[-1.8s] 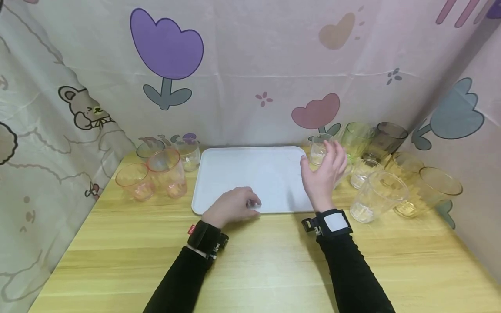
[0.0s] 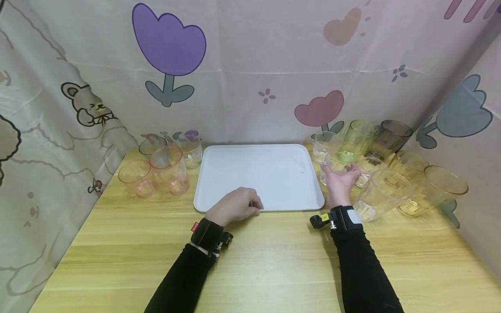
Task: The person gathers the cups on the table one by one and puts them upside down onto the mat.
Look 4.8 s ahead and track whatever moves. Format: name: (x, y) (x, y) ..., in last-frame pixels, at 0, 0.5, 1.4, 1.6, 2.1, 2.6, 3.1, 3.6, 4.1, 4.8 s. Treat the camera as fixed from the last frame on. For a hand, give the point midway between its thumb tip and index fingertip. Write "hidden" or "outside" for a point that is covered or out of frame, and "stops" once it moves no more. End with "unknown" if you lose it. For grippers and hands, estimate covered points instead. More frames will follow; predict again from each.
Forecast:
small clear faceted cup: (336, 169) (335, 167) (298, 157) (286, 159) (266, 167) (264, 170) (250, 155) (230, 137) (223, 141) (220, 142)
left hand: (264, 215) (264, 215) (267, 194) (264, 180) (265, 175) (266, 176) (252, 153) (230, 132) (225, 136) (222, 140)
right hand: (346, 163) (346, 159) (312, 147) (301, 150) (278, 158) (275, 159) (291, 156) (314, 173) (325, 187) (324, 185)

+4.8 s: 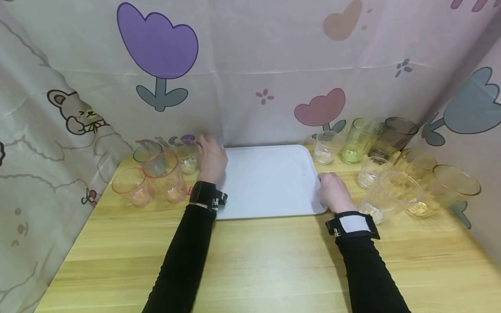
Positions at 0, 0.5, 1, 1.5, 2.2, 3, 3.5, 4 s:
left hand: (219, 143) (220, 143) (229, 134) (266, 174) (279, 220) stops
right hand: (327, 187) (327, 187) (324, 168) (343, 148) (342, 147) (338, 145) stops

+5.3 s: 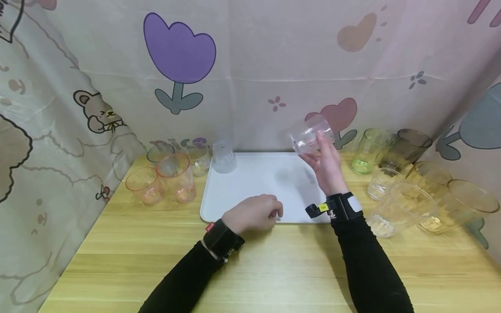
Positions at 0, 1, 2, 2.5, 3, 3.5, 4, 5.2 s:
short clear round cup: (312, 136) (273, 152) (267, 156) (247, 156) (232, 151) (225, 153) (226, 162) (222, 172)
left hand: (281, 220) (264, 162) (265, 161) (250, 151) (237, 144) (229, 146) (232, 158) (226, 166)
right hand: (322, 131) (284, 144) (276, 149) (286, 149) (313, 153) (329, 167) (334, 174) (332, 179)

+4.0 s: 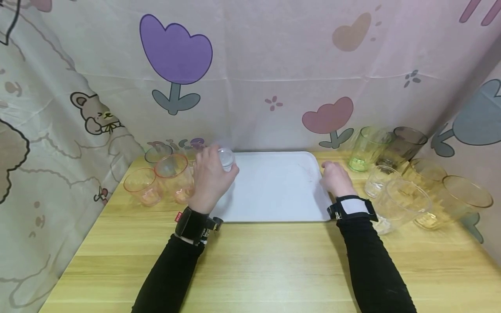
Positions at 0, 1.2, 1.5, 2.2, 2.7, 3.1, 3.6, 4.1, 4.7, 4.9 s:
short clear round cup: (224, 162) (220, 171) (220, 171) (220, 172) stops
left hand: (230, 157) (224, 166) (223, 165) (226, 165) (224, 167) (239, 164) (278, 200) (273, 216) (272, 225) (272, 224)
right hand: (331, 172) (329, 178) (328, 179) (329, 183) (328, 183) (326, 183) (326, 183) (321, 175) (338, 148) (359, 151)

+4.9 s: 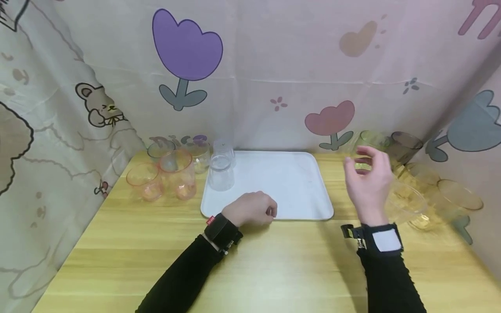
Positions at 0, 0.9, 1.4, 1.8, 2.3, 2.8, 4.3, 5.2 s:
tall clear tumbler: (402, 204) (402, 204) (392, 208) (391, 207) (373, 186) (334, 164) (286, 167) (247, 153)
left hand: (274, 221) (274, 222) (274, 222) (274, 222) (274, 223) (272, 219) (279, 171) (246, 152)
right hand: (361, 153) (425, 204) (399, 212) (399, 212) (381, 191) (342, 167) (291, 165) (316, 170)

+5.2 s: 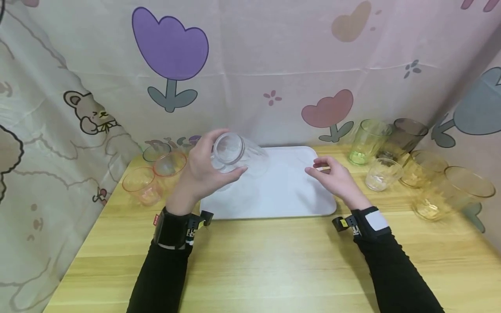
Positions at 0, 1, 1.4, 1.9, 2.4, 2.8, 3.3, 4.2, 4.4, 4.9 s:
tall clear tumbler: (240, 153) (221, 185) (215, 187) stops
left hand: (239, 151) (229, 170) (220, 175) (221, 176) (216, 177) (218, 178) (232, 165) (277, 202) (273, 208) (272, 220)
right hand: (315, 165) (335, 183) (335, 183) (335, 183) (335, 183) (335, 183) (330, 177) (322, 170) (322, 168) (327, 162)

